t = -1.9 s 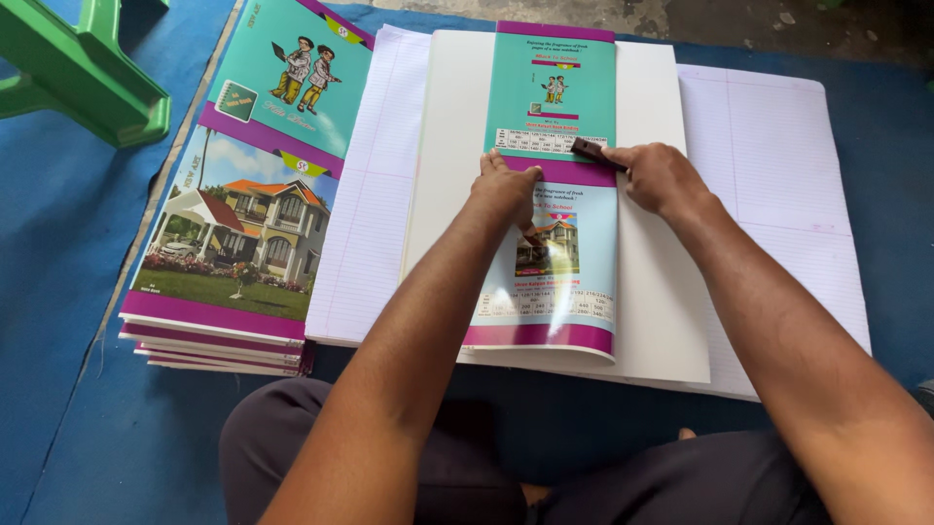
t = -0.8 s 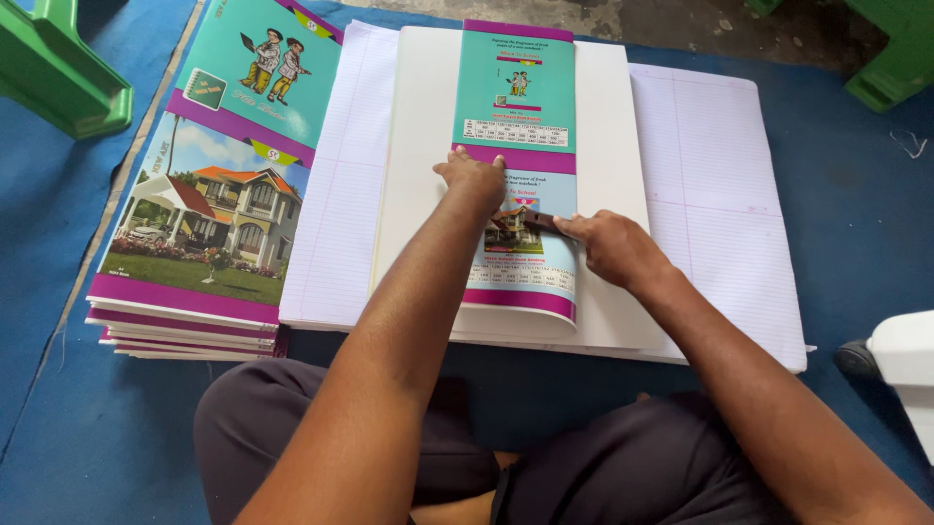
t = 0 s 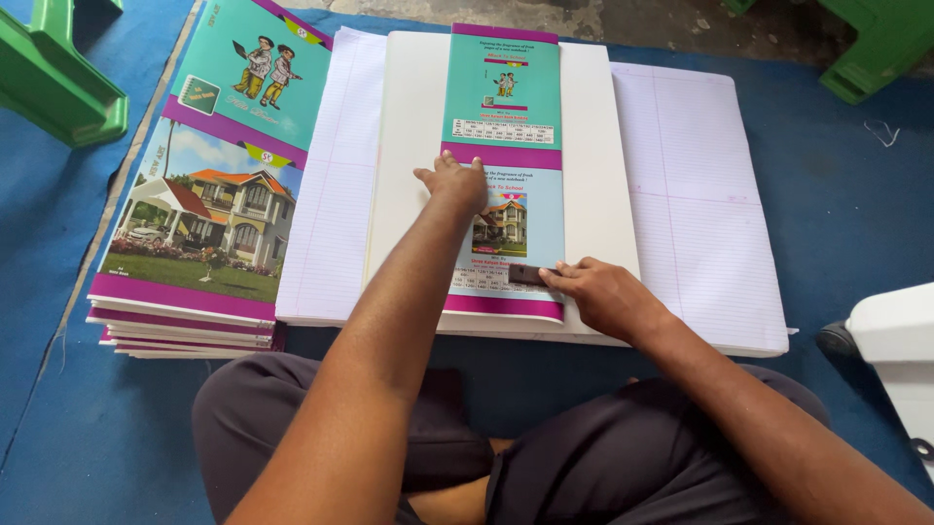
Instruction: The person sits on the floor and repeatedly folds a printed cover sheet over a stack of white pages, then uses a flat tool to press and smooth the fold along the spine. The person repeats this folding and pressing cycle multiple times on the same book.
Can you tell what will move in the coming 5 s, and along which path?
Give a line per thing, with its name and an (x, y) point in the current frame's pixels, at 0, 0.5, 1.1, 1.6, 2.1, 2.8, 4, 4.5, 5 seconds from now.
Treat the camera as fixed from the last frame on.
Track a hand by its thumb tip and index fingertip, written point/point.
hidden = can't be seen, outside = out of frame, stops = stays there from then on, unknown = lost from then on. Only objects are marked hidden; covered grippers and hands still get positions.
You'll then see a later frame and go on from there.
printed teal and purple cover sheet: (502, 157) (502, 158) (502, 158) (502, 157) (501, 157) (500, 156) (506, 157) (501, 150) (449, 130)
flat dark brown creasing tool: (547, 277) (550, 316) (567, 296) (671, 225) (670, 245) (673, 254) stops
left hand: (482, 204)/(476, 154) (483, 214)/(469, 171) (484, 214)/(467, 170) (484, 210)/(466, 169) (484, 208)/(466, 170) (482, 207)/(469, 192) (561, 192)/(512, 199) (544, 189)/(523, 192) (463, 140)/(462, 123)
right hand: (578, 287)/(545, 272) (584, 318)/(546, 304) (591, 300)/(567, 283) (670, 244)/(671, 218) (668, 258)/(672, 237) (556, 246)/(581, 220) (566, 225)/(558, 211) (561, 224)/(545, 210) (549, 238)/(541, 227)

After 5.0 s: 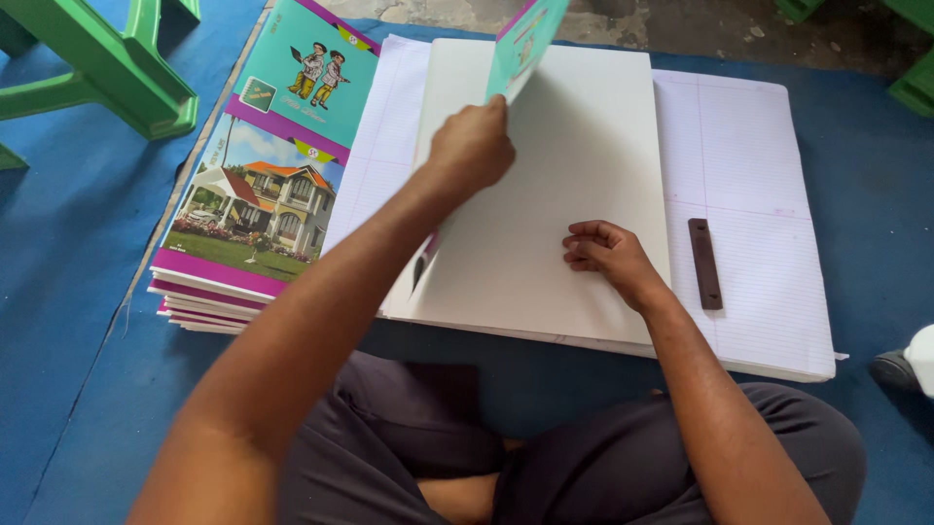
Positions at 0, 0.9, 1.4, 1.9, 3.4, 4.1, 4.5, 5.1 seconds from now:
printed teal and purple cover sheet: (482, 131) (356, 93) (290, 113) (300, 130) (304, 158) (300, 149) stops
left hand: (495, 141)/(494, 124) (313, 115)/(304, 67) (249, 135)/(231, 103) (259, 164)/(253, 128) (300, 239)/(264, 191) (289, 229)/(266, 190) (361, 202)/(341, 168) (470, 245)/(458, 209)
right hand: (578, 243)/(570, 231) (575, 245)/(572, 228) (579, 247)/(577, 228) (584, 252)/(581, 232) (602, 263)/(598, 243) (594, 257)/(590, 238) (592, 256)/(588, 234) (632, 252)/(638, 229)

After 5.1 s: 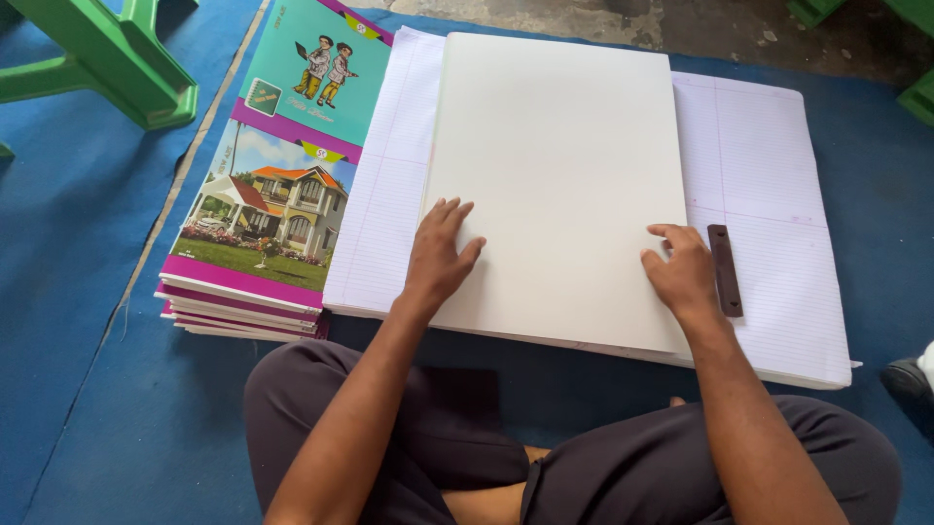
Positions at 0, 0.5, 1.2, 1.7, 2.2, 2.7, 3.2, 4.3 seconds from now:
printed teal and purple cover sheet: (556, 181) (560, 182) (564, 184) (575, 182) (638, 190) (637, 195) (647, 176) (578, 142)
left hand: (479, 243)/(467, 205) (497, 258)/(475, 222) (494, 258)/(473, 223) (497, 256)/(476, 220) (524, 254)/(523, 225) (536, 259)/(545, 232) (548, 207)/(544, 216) (537, 186)/(537, 204)
right hand: (645, 253)/(652, 229) (645, 260)/(680, 258) (673, 251)/(688, 225) (689, 240)/(703, 207) (765, 219)/(762, 195) (693, 208)/(702, 177) (629, 229)/(625, 187) (590, 187)/(612, 145)

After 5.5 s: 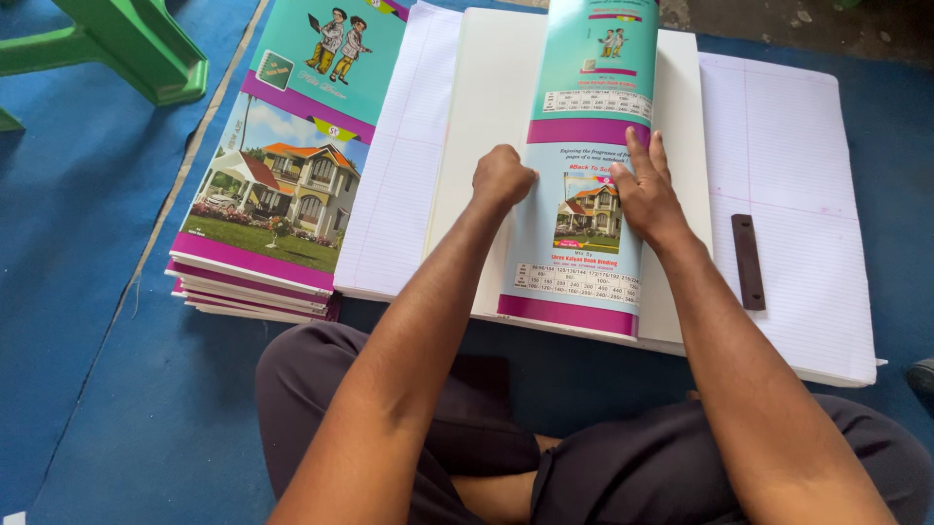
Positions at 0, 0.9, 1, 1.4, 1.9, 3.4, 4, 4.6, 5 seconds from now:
printed teal and purple cover sheet: (588, 134) (585, 141) (585, 141) (585, 142) (582, 147) (564, 168) stops
left hand: (537, 172)/(517, 165) (528, 187)/(505, 170) (528, 187)/(505, 170) (527, 186)/(506, 170) (533, 181)/(541, 172) (531, 213)/(550, 166) (523, 221)/(544, 169) (533, 231)/(541, 169) (528, 223)/(539, 166)
right hand: (617, 166)/(632, 129) (607, 172)/(620, 138) (607, 173)/(621, 139) (603, 174)/(619, 141) (597, 177)/(615, 143) (588, 182)/(604, 141) (565, 183)/(604, 146) (614, 163)/(628, 148) (689, 215)/(704, 198)

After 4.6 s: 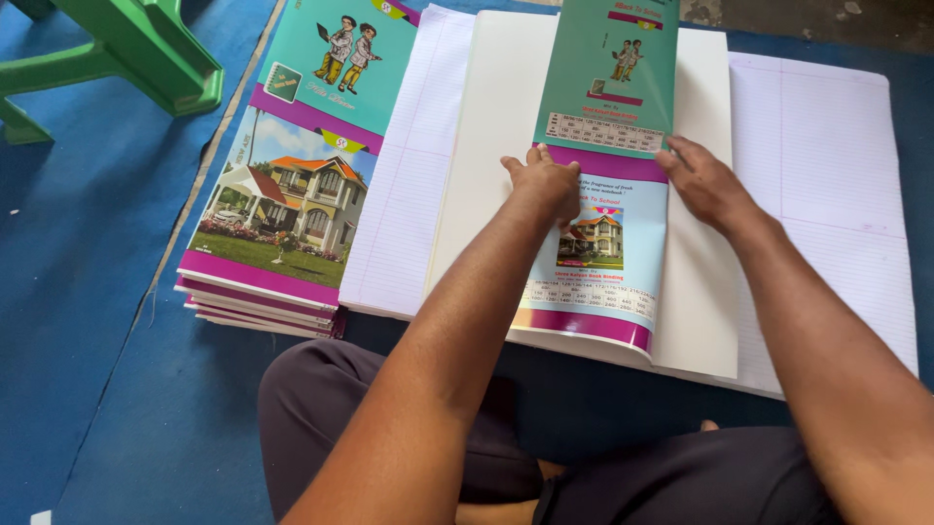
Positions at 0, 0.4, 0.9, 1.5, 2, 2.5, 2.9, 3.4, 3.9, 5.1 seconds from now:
printed teal and purple cover sheet: (601, 165) (599, 161) (588, 162) (589, 162) (590, 163) (593, 166) (594, 169) (595, 181) (595, 195) (592, 217)
flat dark brown creasing tool: (809, 276) (809, 276) (763, 280) (768, 254) (680, 187) (639, 199) (645, 165) (647, 142) (653, 118) (671, 78)
left hand: (567, 230)/(576, 163) (562, 221)/(574, 160) (549, 219)/(561, 154) (548, 217)/(561, 153) (551, 219)/(563, 154) (555, 222)/(586, 165) (560, 216)/(587, 168) (556, 237)/(586, 183) (555, 258)/(588, 195) (550, 283)/(583, 214)
right hand: (658, 156)/(672, 140) (739, 213)/(756, 194) (731, 260)/(782, 221) (752, 259)/(787, 234) (687, 211)/(672, 172) (673, 222)/(639, 207) (674, 184)/(649, 173) (659, 155)/(656, 154) (666, 129)/(663, 129) (693, 109)/(679, 87)

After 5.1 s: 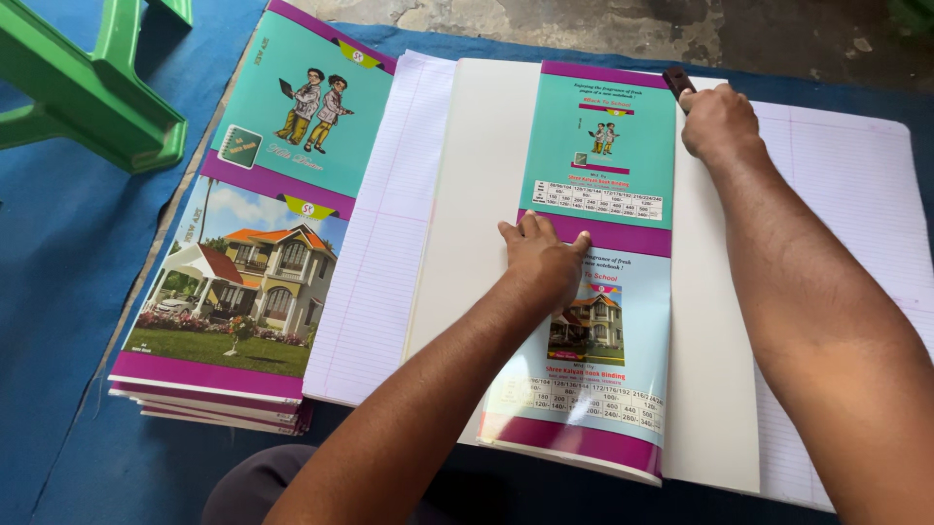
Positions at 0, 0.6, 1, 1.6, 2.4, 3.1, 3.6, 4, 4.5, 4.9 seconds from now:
printed teal and purple cover sheet: (595, 235) (595, 214) (596, 200) (592, 186) (587, 181) (580, 175) (578, 168) stops
flat dark brown creasing tool: (687, 96) (670, 131) (663, 154) (647, 186) (633, 272) (621, 331) (616, 350) (636, 301) (710, 234) (747, 240)
left hand: (553, 308)/(586, 233) (552, 289)/(590, 216) (553, 269)/(586, 199) (557, 260)/(572, 182) (552, 250)/(562, 176) (544, 240)/(551, 172) (550, 228)/(548, 203) (545, 215)/(553, 187) (543, 224)/(555, 185) (548, 229)/(553, 184)
right hand: (698, 120)/(682, 97) (695, 153)/(671, 125) (680, 170)/(667, 150) (679, 202)/(649, 180) (657, 274)/(637, 269) (645, 334)/(623, 329) (650, 360)/(619, 340) (668, 326)/(646, 293) (723, 266)/(725, 233) (747, 260)/(754, 235)

